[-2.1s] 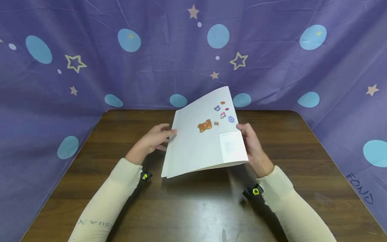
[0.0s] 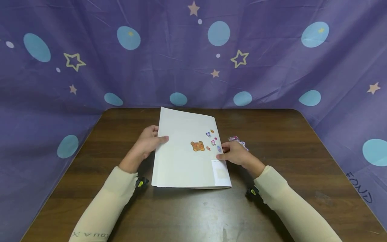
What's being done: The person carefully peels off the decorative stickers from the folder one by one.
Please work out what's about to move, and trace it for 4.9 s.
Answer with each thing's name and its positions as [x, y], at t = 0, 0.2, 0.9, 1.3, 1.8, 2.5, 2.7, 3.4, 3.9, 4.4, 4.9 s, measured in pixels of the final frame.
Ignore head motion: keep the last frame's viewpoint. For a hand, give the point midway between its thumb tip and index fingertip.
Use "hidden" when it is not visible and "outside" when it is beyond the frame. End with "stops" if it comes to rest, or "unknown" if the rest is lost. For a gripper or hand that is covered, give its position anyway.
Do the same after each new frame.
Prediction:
pink and white character sticker: [213, 143] [213, 143] [214, 143] [213, 143] [213, 144] [213, 144] [213, 145] [216, 143] [229, 142] stops
right hand: [213, 153] [213, 151] [210, 144] [209, 144] [209, 143] [209, 143] [210, 144] [214, 142] [227, 140] [236, 142] [230, 139]

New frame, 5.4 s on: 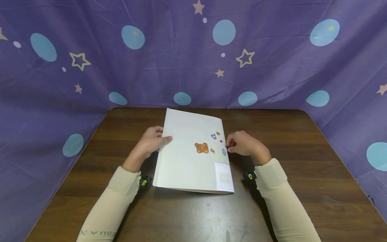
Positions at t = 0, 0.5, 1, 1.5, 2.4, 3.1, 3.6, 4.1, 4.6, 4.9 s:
round lavender sticker: [224, 152] [224, 152] [224, 151] [226, 150] [236, 144] hidden hidden hidden hidden hidden
right hand: [224, 149] [221, 152] [221, 153] [222, 154] [235, 145] [228, 143] [216, 147] [209, 152] stops

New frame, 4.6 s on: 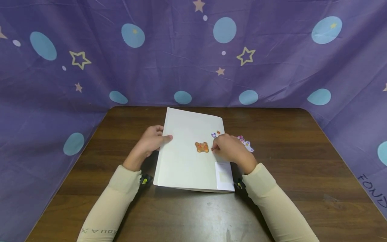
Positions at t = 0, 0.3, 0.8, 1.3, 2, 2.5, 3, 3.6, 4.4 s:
right hand: [210, 151] [209, 151] [210, 150] [208, 150] [209, 150] [218, 144] [236, 144] [238, 142] [205, 144]

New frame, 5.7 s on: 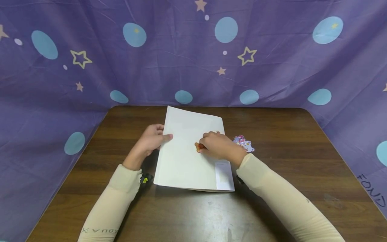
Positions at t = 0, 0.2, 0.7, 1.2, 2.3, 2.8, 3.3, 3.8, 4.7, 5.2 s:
brown teddy bear sticker: [200, 147] [198, 148] [198, 149] [196, 148] [199, 144] [206, 138] [225, 126] [239, 129] hidden hidden
right hand: [198, 152] [197, 151] [196, 152] [193, 149] [197, 145] [203, 138] [222, 127] [239, 132] [233, 137] [217, 135]

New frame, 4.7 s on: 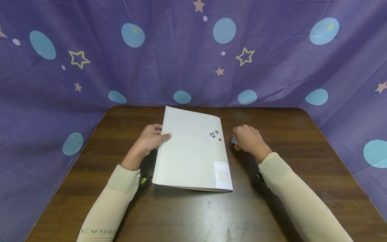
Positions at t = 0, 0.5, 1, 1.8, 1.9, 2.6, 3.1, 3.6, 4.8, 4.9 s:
blue and white character sticker: [212, 134] [212, 134] [212, 134] [212, 134] [212, 134] [212, 134] [212, 133] [213, 132] [242, 135] [242, 135]
right hand: [231, 137] [215, 135] [208, 137] [207, 136] [207, 136] [208, 135] [210, 135] [212, 134] [241, 134] [240, 135]

